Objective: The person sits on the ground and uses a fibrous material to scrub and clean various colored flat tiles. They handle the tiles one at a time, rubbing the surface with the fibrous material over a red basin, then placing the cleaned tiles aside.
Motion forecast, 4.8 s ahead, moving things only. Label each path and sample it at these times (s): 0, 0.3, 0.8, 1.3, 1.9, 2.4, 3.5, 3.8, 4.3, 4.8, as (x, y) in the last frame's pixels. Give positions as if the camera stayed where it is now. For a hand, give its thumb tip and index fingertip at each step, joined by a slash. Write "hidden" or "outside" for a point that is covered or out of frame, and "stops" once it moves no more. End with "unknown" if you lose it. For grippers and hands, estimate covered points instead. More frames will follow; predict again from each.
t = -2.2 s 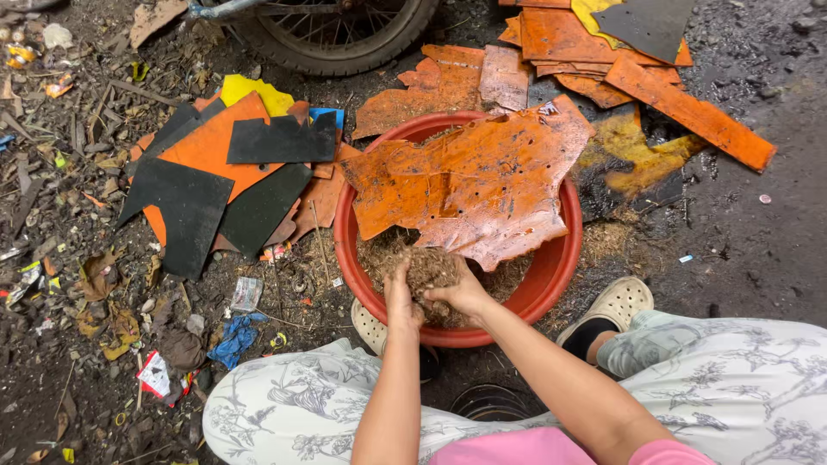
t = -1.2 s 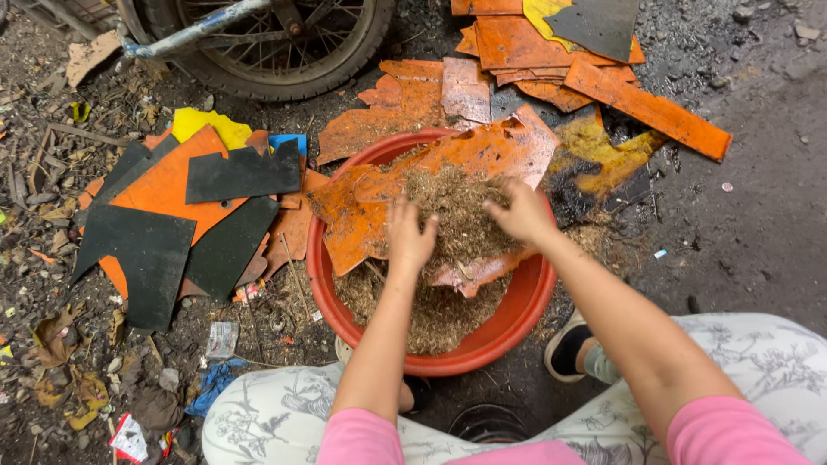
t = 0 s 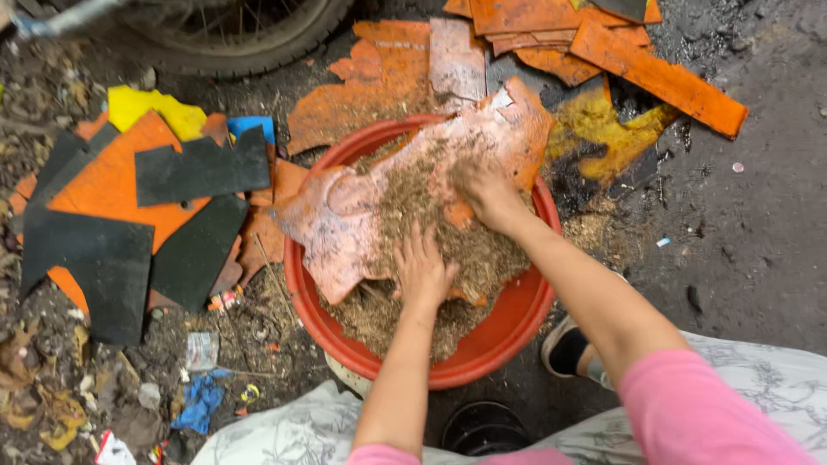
large jagged orange tile: (420, 200) (412, 209) (443, 216) (439, 214) (445, 204) (437, 194) (442, 192) (433, 183) (439, 192) (446, 188)
clump of brown fibrous sawdust: (439, 226) (444, 232) (481, 245) (452, 220) (446, 222) (444, 213) (455, 214) stops
left hand: (457, 272)/(429, 233) (451, 270)/(424, 229) (484, 255)/(473, 215) (424, 235)/(406, 204) (410, 225)/(410, 203) (400, 198)/(398, 185) (357, 236)/(346, 220) (344, 237)/(327, 217) (344, 210)/(333, 189) (346, 203)/(331, 185)
right hand: (458, 217)/(448, 198) (468, 215)/(472, 182) (545, 236)/(548, 227) (454, 247)/(456, 204) (448, 232)/(445, 210) (448, 234)/(448, 209) (454, 235)/(455, 212) stops

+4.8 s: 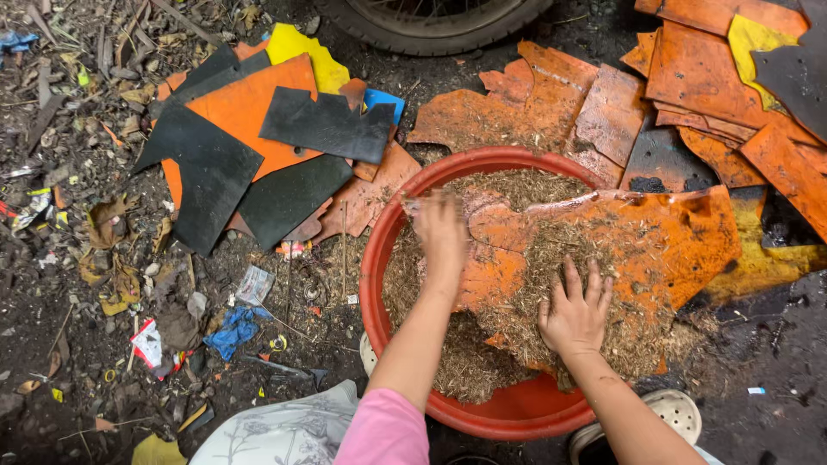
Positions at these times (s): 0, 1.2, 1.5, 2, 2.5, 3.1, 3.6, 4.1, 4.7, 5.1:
large jagged orange tile: (575, 258) (570, 273) (574, 276) (570, 274) (566, 265) (572, 277) (568, 276) (567, 268) (563, 271) (558, 273)
clump of brown fibrous sawdust: (563, 274) (565, 286) (563, 298) (562, 286) (556, 281) (559, 258) (536, 242) (529, 238) (623, 270) (581, 288)
left hand: (455, 219)/(449, 196) (488, 276)/(492, 267) (445, 299)/(449, 278) (465, 285)/(471, 270) (518, 294)/(524, 270) (518, 286)/(515, 256) stops
right hand: (547, 300)/(557, 276) (543, 309)/(555, 283) (542, 309)/(555, 281) (542, 312)/(554, 285) (542, 313)/(554, 284) (534, 281)/(560, 256) (543, 241)/(548, 234) (539, 247)/(537, 233) (603, 271)/(598, 257) (567, 289)/(562, 271)

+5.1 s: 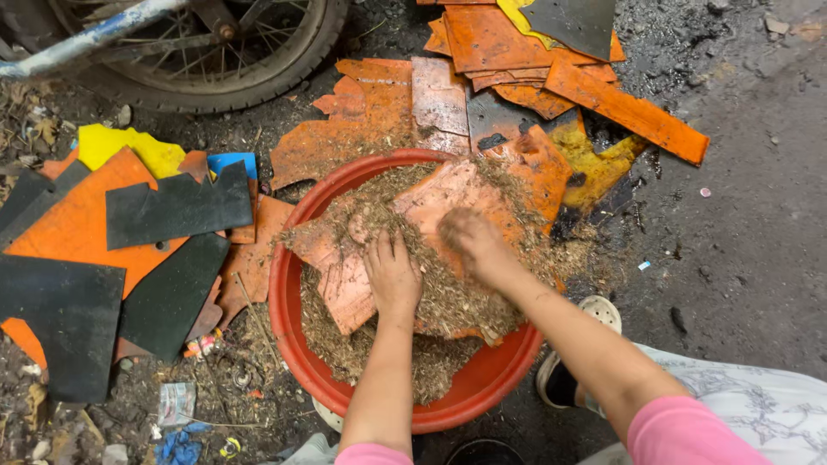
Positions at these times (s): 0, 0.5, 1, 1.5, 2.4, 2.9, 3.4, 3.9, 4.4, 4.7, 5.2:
large jagged orange tile: (433, 230) (431, 239) (425, 212) (428, 191) (381, 215) (379, 215) (384, 206) (382, 203) (387, 208) (399, 210) (385, 190)
clump of brown fibrous sawdust: (455, 232) (484, 237) (466, 235) (432, 243) (422, 261) (425, 275) (425, 272) (423, 275) (425, 275) (410, 285) (420, 283)
left hand: (407, 258)/(395, 230) (387, 259)/(378, 233) (430, 268)/(411, 248) (414, 256)/(402, 234) (397, 265)/(383, 243) (399, 266)/(387, 247) (399, 264)/(390, 246) (398, 264)/(389, 247) (394, 263)/(385, 245) (381, 252)/(373, 238) (426, 271)/(413, 253)
right hand: (445, 239)/(435, 227) (525, 258)/(546, 238) (451, 275)/(492, 243) (416, 245)/(423, 207) (495, 254)/(519, 235) (423, 263)/(414, 234) (432, 249)/(427, 224) (436, 238)/(418, 222) (439, 230)/(427, 201) (466, 259)/(479, 231) (453, 252)/(464, 230)

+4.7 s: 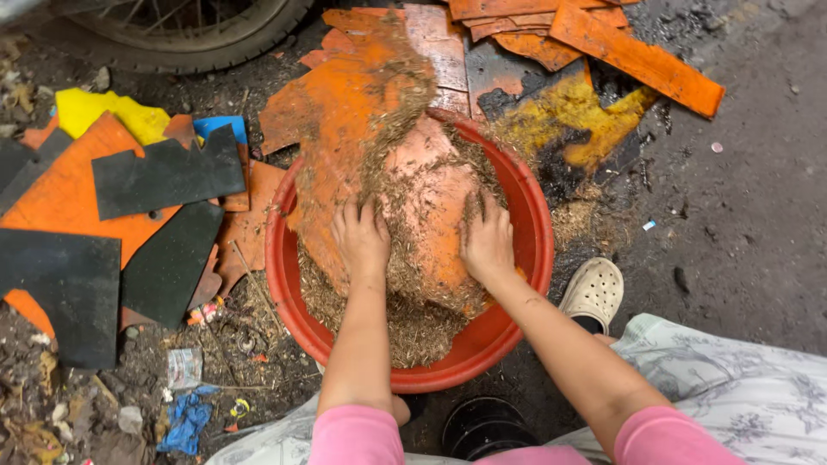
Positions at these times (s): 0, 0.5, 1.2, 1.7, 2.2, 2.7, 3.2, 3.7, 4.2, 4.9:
large jagged orange tile: (394, 168) (378, 146) (391, 148) (392, 141) (397, 147) (388, 136) (384, 138) (389, 135) (373, 142) (375, 146)
clump of brown fibrous sawdust: (407, 245) (417, 243) (412, 246) (405, 238) (412, 240) (406, 229) (410, 243) (414, 254) (378, 116) (378, 116)
left hand: (376, 212)/(368, 198) (423, 231)/(409, 213) (403, 213)/(393, 196) (403, 214)/(394, 199) (403, 212)/(396, 198) (403, 212)/(396, 199) (400, 209)/(394, 200) (403, 209)/(396, 198) (454, 263)/(447, 239) (359, 228)/(346, 217)
right hand: (465, 218)/(478, 189) (451, 211)/(463, 188) (461, 256)/(445, 230) (467, 210)/(457, 177) (451, 201)/(452, 169) (448, 218)/(441, 200) (449, 254)/(431, 226) (458, 269)/(450, 235) (452, 224)/(444, 187) (455, 225)/(448, 189)

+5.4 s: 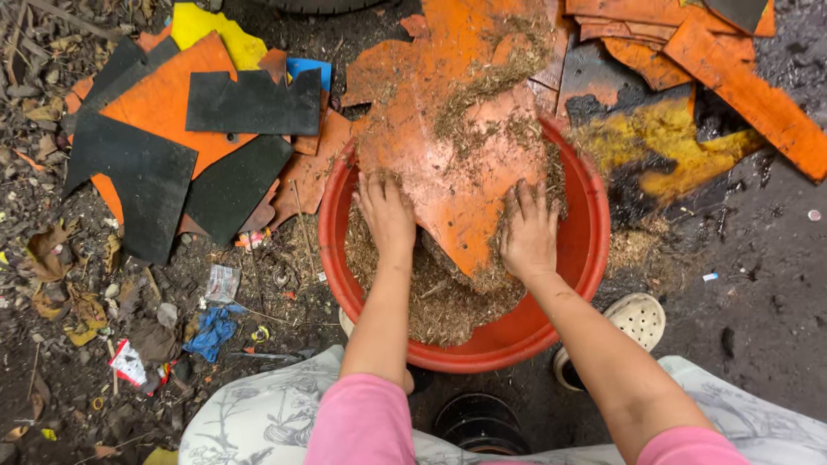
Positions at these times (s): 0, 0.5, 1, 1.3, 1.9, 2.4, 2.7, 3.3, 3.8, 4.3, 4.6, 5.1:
large jagged orange tile: (452, 123) (448, 113) (452, 108) (449, 100) (450, 106) (457, 100) (446, 108) (451, 137) (458, 138) (454, 127) (461, 138) (454, 125)
clump of brown fibrous sawdust: (476, 93) (476, 93) (476, 93) (476, 93) (476, 93) (476, 93) (476, 93) (476, 93) (476, 93) (478, 132) (479, 147) (475, 119)
left hand: (399, 189)/(396, 169) (396, 191)/(387, 167) (410, 201)/(417, 191) (459, 222)/(464, 202) (481, 247)/(489, 222) (476, 257)/(478, 235) (472, 256)/(475, 230) (464, 268)/(475, 238) (462, 276)/(478, 243) (479, 284)/(474, 242) stops
right hand: (508, 218)/(513, 182) (507, 214)/(510, 180) (507, 215)/(510, 178) (507, 214)/(509, 180) (504, 215)/(509, 182) (506, 222)/(510, 188) (503, 250)/(506, 215) (512, 255)/(510, 218) (492, 259)/(494, 218) (461, 202)/(466, 162) (458, 212)/(454, 174) (496, 204)/(492, 169)

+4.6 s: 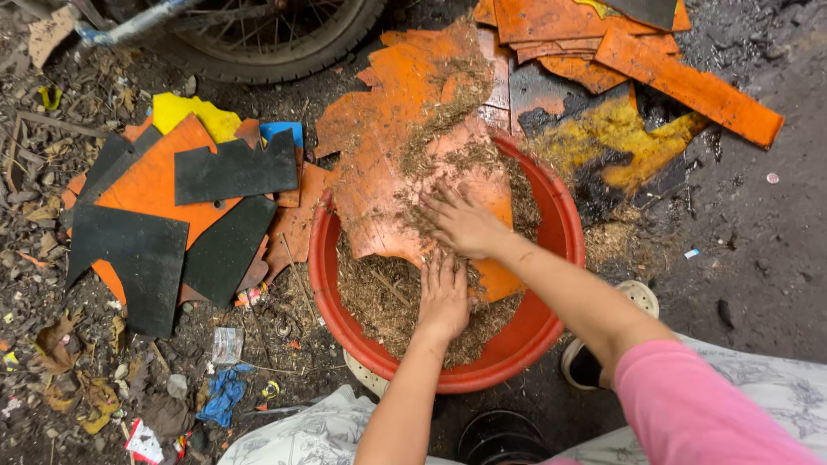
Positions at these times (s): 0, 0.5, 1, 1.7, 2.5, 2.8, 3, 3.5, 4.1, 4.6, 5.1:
large jagged orange tile: (420, 158) (411, 147) (416, 151) (421, 153) (414, 157) (411, 156) (419, 160) (414, 149) (406, 144) (402, 143) (410, 149)
clump of brown fibrous sawdust: (437, 161) (430, 138) (432, 126) stops
left hand: (467, 287)/(458, 250) (469, 283)/(456, 247) (470, 284)/(457, 246) (473, 282)/(459, 238) (462, 295)/(451, 250) (451, 290)/(450, 245) (451, 286)/(450, 239) (491, 277)/(485, 257) (451, 243)/(444, 218) (419, 202)/(407, 183) (422, 224)/(410, 204)
right hand: (431, 223)/(422, 191) (466, 209)/(455, 179) (484, 199)/(488, 164) (476, 272)/(476, 236) (471, 270)/(476, 228) (482, 254)/(491, 217) (480, 285)/(489, 245) (489, 263)/(501, 227) (478, 275)/(492, 227) (478, 276)/(490, 229) (483, 280)/(494, 232)

